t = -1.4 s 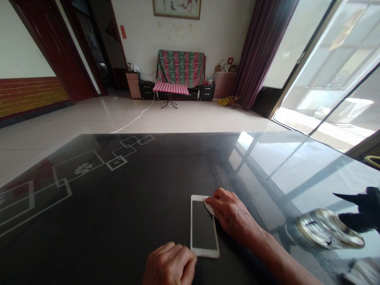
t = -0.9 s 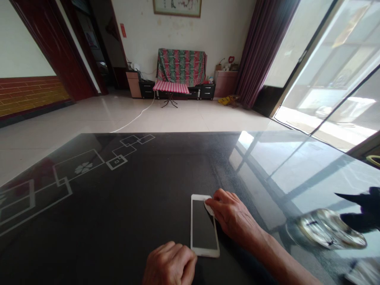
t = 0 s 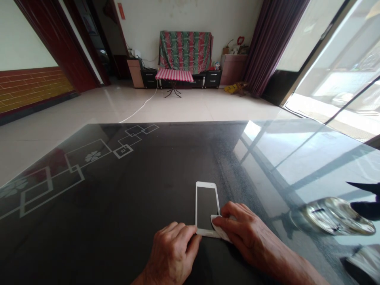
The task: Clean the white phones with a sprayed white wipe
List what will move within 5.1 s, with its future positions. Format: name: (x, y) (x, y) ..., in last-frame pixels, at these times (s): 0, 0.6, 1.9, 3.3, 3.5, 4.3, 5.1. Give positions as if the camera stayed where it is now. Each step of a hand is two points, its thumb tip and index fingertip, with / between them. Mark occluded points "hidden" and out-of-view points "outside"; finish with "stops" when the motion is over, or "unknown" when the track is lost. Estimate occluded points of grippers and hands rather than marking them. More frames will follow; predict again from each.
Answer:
white wipe: (219, 227) (210, 240) (212, 240) (212, 239) (219, 230) (218, 194) (217, 194)
right hand: (223, 226)/(212, 227) (215, 236)/(208, 242) (214, 236)/(206, 241) (220, 237)/(208, 244) (225, 227)/(218, 237) (223, 193)/(213, 192) (220, 190)/(213, 193)

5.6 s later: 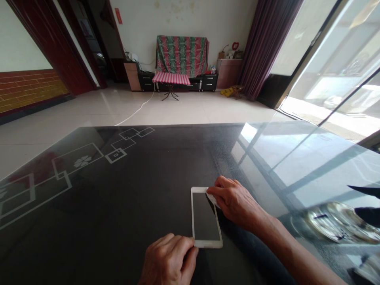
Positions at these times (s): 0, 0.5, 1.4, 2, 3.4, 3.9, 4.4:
white smartphone: (205, 216) (201, 215) (202, 221) (200, 228) (198, 227) (196, 225) (195, 219)
white wipe: (213, 199) (210, 195) (215, 205) (221, 217) (223, 221) (208, 203) (217, 216)
left hand: (189, 244)/(193, 250) (184, 238)/(189, 223) (200, 264)/(187, 235) (189, 262)/(184, 230) (184, 255)/(185, 229) (181, 252)/(184, 222) (174, 243)/(182, 215)
right hand: (214, 191)/(206, 194) (213, 189)/(208, 194) (217, 197)/(215, 202) (223, 209)/(222, 214) (224, 217)/(222, 224) (209, 197)/(206, 202) (220, 211)/(215, 216)

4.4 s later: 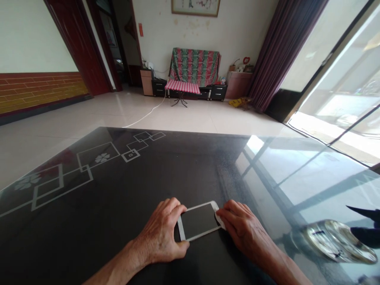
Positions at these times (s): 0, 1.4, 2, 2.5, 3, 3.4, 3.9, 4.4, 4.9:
white smartphone: (199, 221) (197, 221) (199, 220) (198, 220) (194, 221) (191, 222) (192, 221) (188, 227) (195, 221)
white wipe: (220, 220) (210, 211) (213, 210) (211, 211) (200, 214) (195, 216) (196, 214) (188, 220) (204, 213)
left hand: (180, 240)/(188, 216) (179, 236)/(188, 213) (179, 236)/(187, 213) (178, 236)/(188, 214) (180, 237)/(188, 214) (180, 240)/(185, 211) (181, 242)/(181, 214) stops
right hand: (223, 216)/(218, 221) (213, 208)/(208, 212) (217, 207)/(211, 211) (213, 210)/(208, 213) (204, 212)/(199, 216) (199, 213)/(195, 217) (200, 211)/(197, 215) (189, 218)/(187, 220) (210, 210)/(202, 213)

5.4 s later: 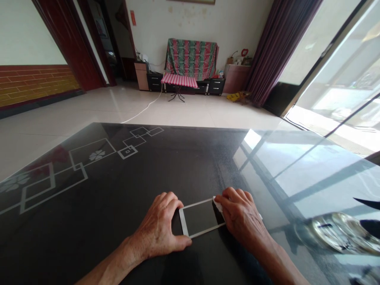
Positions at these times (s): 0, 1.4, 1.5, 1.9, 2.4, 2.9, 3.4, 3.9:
white smartphone: (202, 218) (193, 224) (192, 225) (191, 223) (190, 225) (189, 214) (190, 215) (192, 220)
white wipe: (218, 207) (193, 217) (191, 218) (188, 225) (187, 223) (189, 229) (189, 230) (193, 227)
right hand: (223, 203)/(215, 206) (195, 213)/(189, 214) (192, 214)/(186, 215) (189, 221)/(182, 221) (189, 216)/(180, 214) (190, 222)/(182, 225) (189, 224)/(183, 228) (195, 221)/(188, 224)

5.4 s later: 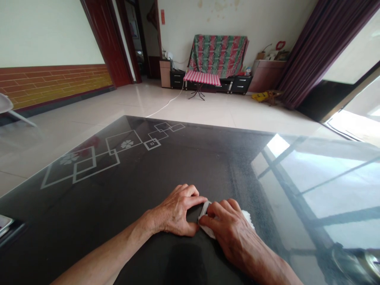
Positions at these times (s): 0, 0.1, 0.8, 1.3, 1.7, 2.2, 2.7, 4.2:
white smartphone: (207, 210) (206, 210) (207, 211) (207, 210) (207, 210) (210, 214) (215, 214) (218, 234)
white wipe: (208, 230) (209, 232) (209, 234) (210, 233) (208, 231) (214, 235) (219, 235) (217, 216)
left hand: (196, 226)/(208, 205) (195, 226)/(208, 205) (194, 225)/(209, 205) (194, 225)/(210, 204) (193, 223)/(210, 204) (196, 229)/(210, 203) (198, 219)/(209, 199) (199, 211)/(205, 200)
right hand: (211, 224)/(202, 228) (211, 224)/(202, 229) (211, 227)/(203, 233) (211, 226)/(203, 231) (212, 226)/(203, 231) (218, 227)/(210, 234) (225, 233)/(219, 236) (223, 214)/(216, 217)

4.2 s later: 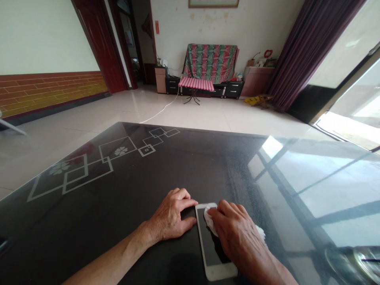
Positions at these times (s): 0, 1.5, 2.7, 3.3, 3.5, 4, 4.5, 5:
white wipe: (211, 222) (208, 245) (215, 283) outside outside (213, 245) (208, 218) (210, 254)
right hand: (217, 219)/(211, 223) (212, 240)/(200, 239) (221, 275)/outside (225, 284)/(212, 281) (221, 277)/(211, 275) (216, 240)/(212, 246) (211, 214)/(202, 216) (213, 252)/(211, 255)

